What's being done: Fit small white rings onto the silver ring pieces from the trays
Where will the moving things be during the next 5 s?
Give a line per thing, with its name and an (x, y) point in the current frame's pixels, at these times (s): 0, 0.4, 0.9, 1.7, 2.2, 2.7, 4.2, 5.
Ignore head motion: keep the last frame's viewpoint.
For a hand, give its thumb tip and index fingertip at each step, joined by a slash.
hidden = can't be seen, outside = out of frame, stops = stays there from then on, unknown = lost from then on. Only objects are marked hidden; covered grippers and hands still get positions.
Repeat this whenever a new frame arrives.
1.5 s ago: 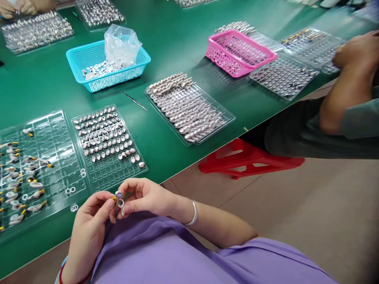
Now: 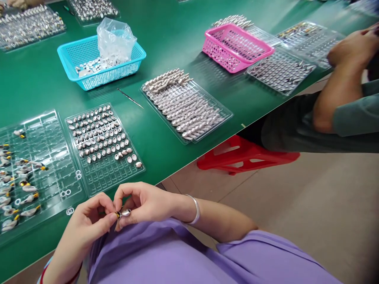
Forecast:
left hand: (119, 211)/(113, 218) (119, 212)/(115, 220) (120, 215)/(115, 221) (122, 215)/(117, 205) (120, 215)/(120, 211) (122, 215)/(123, 210) (126, 215)/(124, 208) (123, 214)/(121, 205)
right hand: (121, 230)/(118, 210) (120, 227)/(117, 211) (120, 222)/(119, 214) (122, 213)/(117, 215) (124, 214)/(117, 213) (126, 216)/(119, 215) (126, 210)/(124, 211) (125, 221)/(124, 210)

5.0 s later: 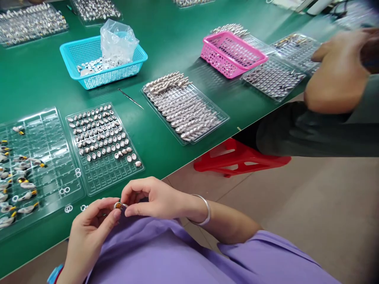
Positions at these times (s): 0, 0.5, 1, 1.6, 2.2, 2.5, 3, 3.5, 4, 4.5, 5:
left hand: (122, 211)/(120, 203) (118, 210)/(119, 203) (121, 213)/(115, 209) (117, 209)/(121, 206) (116, 207)/(121, 218) (118, 206)/(122, 218) (119, 208)/(121, 224) (120, 210)/(122, 228) (119, 212)/(120, 232) stops
right hand: (124, 217)/(124, 207) (125, 206)/(121, 207) (124, 212)/(117, 207) (122, 212)/(121, 203) (125, 208)/(119, 205) (127, 206)/(119, 209) (124, 208)/(119, 206) (123, 210)/(118, 208) (125, 209)/(119, 211) stops

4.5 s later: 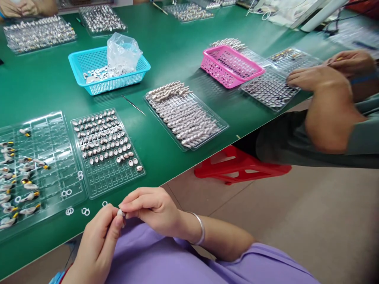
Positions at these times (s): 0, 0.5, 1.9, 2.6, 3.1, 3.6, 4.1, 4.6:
black, white and yellow bird-shaped piece: (121, 214) (121, 214) (124, 217) (124, 218) (123, 221) (123, 223) (128, 230) (129, 235)
left hand: (122, 216)/(124, 234) (121, 218)/(122, 236) (122, 221)/(119, 242) (124, 221)/(123, 241) (124, 223)/(120, 245) (124, 223)/(121, 246) (131, 229)/(126, 260) (135, 233)/(135, 254)
right hand: (126, 213)/(120, 216) (126, 214)/(120, 216) (130, 214)/(124, 222) (128, 215)/(125, 222) (127, 215)/(126, 224) (130, 215)/(125, 227) (130, 224)/(128, 231) (130, 242)/(130, 234)

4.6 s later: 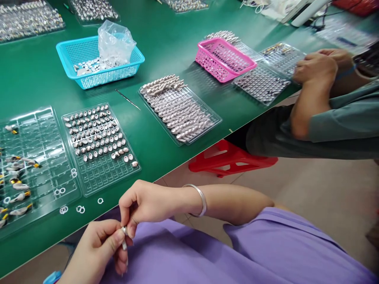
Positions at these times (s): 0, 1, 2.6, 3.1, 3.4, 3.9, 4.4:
black, white and yellow bird-shaped piece: (124, 231) (114, 211) hidden hidden hidden (116, 214) (118, 217)
left hand: (129, 229)/(130, 249) (116, 212)/(121, 225) unknown
right hand: (126, 238)/(125, 230) (115, 217)/(109, 208) (109, 201)/(106, 202) unknown

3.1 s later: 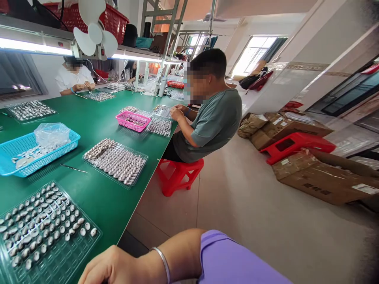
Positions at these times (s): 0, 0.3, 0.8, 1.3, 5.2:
black, white and yellow bird-shaped piece: hidden hidden outside outside (111, 149)

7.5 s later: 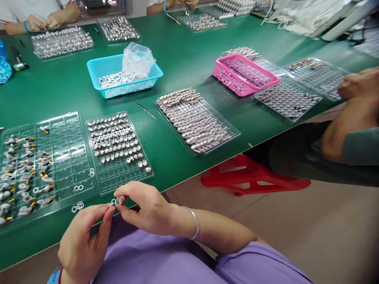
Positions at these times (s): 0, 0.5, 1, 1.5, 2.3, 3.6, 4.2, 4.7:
black, white and yellow bird-shaped piece: (120, 200) (118, 201) (126, 204) (126, 202) (121, 213) (146, 205) (124, 202) (124, 202)
silver-white elongated piece: hidden hidden hidden (132, 200) (134, 201) (147, 205) (135, 198) (135, 198)
small white ring: (114, 201) (113, 204) hidden hidden hidden (120, 189) hidden hidden
left hand: (110, 213)/(107, 209) (109, 213)/(108, 210) (112, 212)/(108, 209) (114, 208)/(116, 208) (118, 211)/(117, 221) (122, 197)/(120, 186) (125, 208)/(121, 200) (125, 208)/(122, 199)
right hand: (119, 207)/(114, 203) (121, 205)/(110, 200) (120, 206)/(119, 210) (123, 201)/(126, 206) (124, 213)/(128, 212) (136, 211)/(138, 213) (126, 202)/(132, 204) (128, 202)/(133, 205)

